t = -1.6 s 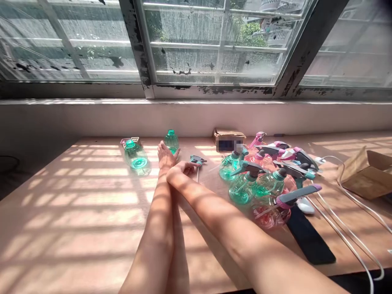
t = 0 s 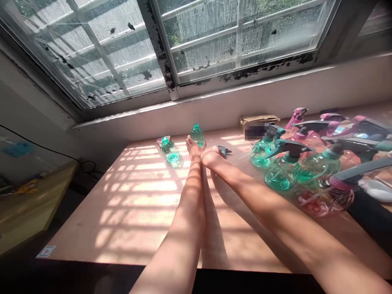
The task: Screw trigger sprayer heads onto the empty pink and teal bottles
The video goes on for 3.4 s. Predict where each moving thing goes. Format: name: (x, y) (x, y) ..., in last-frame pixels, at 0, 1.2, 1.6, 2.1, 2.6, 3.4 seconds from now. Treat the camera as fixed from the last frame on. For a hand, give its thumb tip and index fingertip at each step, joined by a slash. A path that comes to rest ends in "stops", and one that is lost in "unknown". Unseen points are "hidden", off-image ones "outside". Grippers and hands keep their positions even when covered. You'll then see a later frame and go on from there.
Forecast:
teal translucent bottle: (197, 136) (203, 170) (195, 200) (196, 201) (187, 212) (189, 215)
teal and grey trigger sprayer head: (224, 151) (226, 158) (226, 164) (229, 166) (234, 170) (244, 176)
left hand: (204, 140)/(200, 135) (204, 179)/(200, 166) (199, 212)/(182, 193) (198, 214)/(181, 194) (187, 227)/(172, 208) (189, 229)/(176, 208)
right hand: (197, 153)/(201, 149) (226, 158)/(224, 155) (226, 161)/(224, 158) (226, 163)/(225, 160) (229, 168)/(229, 164) (238, 171)/(238, 167)

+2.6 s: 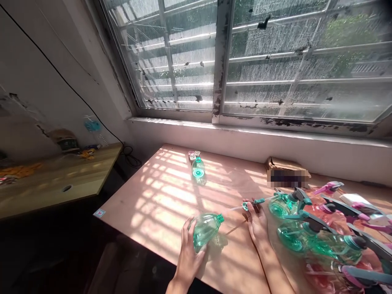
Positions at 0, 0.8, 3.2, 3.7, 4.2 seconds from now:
teal translucent bottle: (207, 229) (209, 232) (228, 268) (228, 257) (228, 248)
teal and grey trigger sprayer head: (252, 205) (260, 216) hidden hidden (266, 265)
left hand: (203, 240)/(197, 220) (204, 242)/(200, 222) (226, 292)/(219, 237) unknown
right hand: (249, 203)/(249, 199) (257, 210)/(258, 206) unknown

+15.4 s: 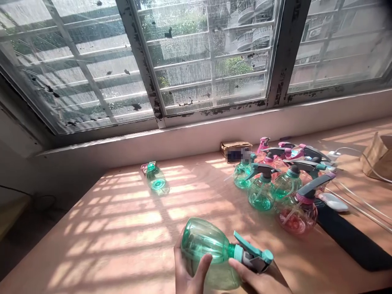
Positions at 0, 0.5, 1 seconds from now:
teal translucent bottle: (207, 243) (215, 238) (215, 239)
teal and grey trigger sprayer head: (252, 258) (267, 251) hidden
left hand: (204, 248)/(187, 230) (214, 256)/(196, 231) (213, 254)/(196, 232)
right hand: (232, 256)/(231, 247) (241, 249)/(243, 242) unknown

